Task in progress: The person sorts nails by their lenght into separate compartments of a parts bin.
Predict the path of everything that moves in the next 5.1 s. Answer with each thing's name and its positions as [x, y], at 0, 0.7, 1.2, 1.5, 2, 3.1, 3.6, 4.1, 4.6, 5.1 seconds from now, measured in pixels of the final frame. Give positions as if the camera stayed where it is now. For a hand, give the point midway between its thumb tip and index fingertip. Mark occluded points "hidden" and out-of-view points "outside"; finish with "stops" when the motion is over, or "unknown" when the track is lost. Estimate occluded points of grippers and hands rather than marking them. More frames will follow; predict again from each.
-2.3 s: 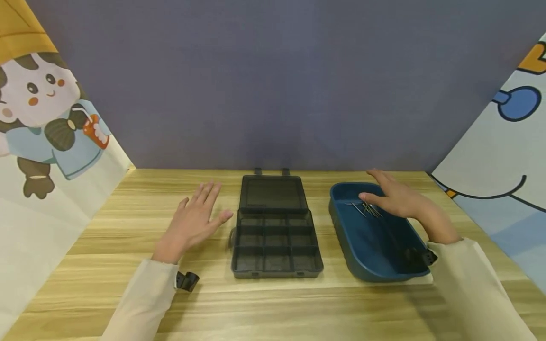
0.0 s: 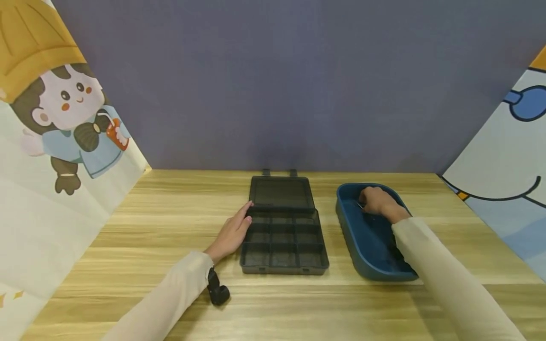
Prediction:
silver nail: hidden hidden [357, 207] [359, 207] [360, 203] [343, 200] [324, 201] [310, 203] [304, 204] [301, 210]
right hand: [365, 205] [367, 209] [368, 210] [368, 210] [368, 207] [349, 204] [330, 204] [319, 208] [316, 209] [313, 213]

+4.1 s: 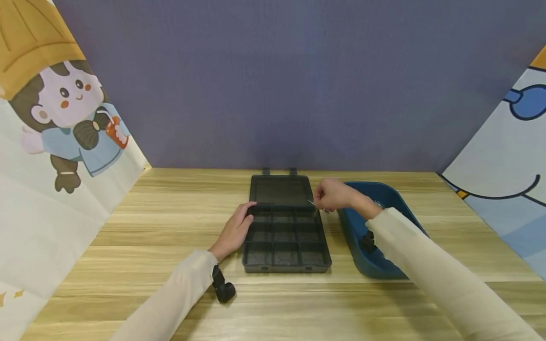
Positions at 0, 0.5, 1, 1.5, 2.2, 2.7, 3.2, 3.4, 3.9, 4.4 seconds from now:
silver nail: [311, 202] [305, 203] [302, 208] [302, 219] stops
right hand: [320, 207] [317, 207] [314, 212] [312, 213] [325, 203] [343, 201] [360, 205] [363, 205] [365, 208] [367, 211]

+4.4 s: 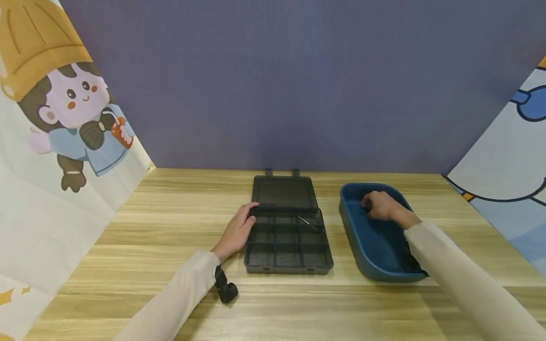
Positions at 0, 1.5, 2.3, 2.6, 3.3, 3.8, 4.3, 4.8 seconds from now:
silver nail: hidden [364, 208] [359, 198] [354, 196] [333, 196] [321, 197] [312, 203] [307, 207]
right hand: [370, 212] [371, 209] [369, 202] [363, 200] [340, 200] [328, 202] [320, 205] [315, 210]

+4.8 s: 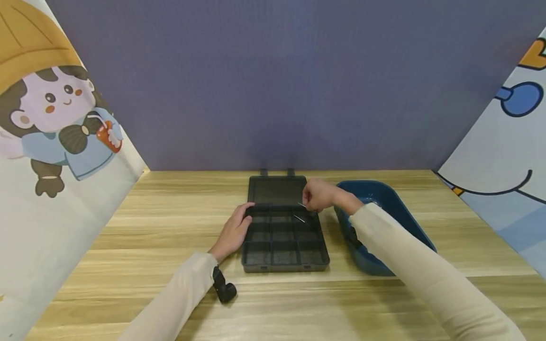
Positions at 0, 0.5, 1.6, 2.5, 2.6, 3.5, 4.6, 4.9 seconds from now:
right hand: [311, 208] [308, 212] [314, 206] [347, 187] [351, 188] [365, 194] unknown

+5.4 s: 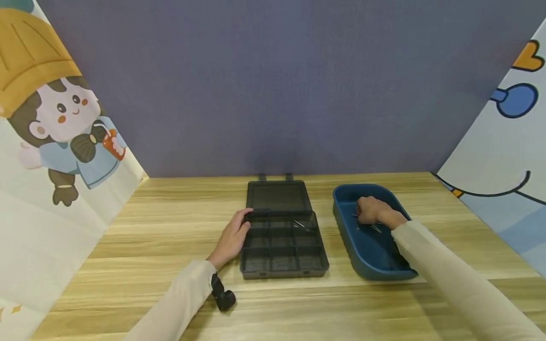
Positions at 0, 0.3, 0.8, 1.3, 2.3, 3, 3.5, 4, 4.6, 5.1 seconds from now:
silver nail: hidden hidden [360, 208] [361, 202] [361, 192] [345, 192] [331, 198] [318, 202] [304, 210] [301, 213]
right hand: [368, 219] [365, 216] [367, 210] [367, 204] [371, 198] [353, 195] [339, 201] [325, 204] [312, 213] [310, 216]

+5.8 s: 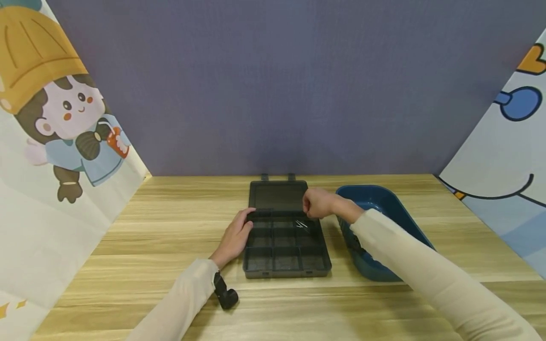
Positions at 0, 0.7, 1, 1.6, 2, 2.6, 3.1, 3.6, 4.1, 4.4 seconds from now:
right hand: [313, 215] [330, 206] [341, 206] [360, 212] [371, 220] [373, 225] [374, 224] [372, 225] [372, 221] [371, 216]

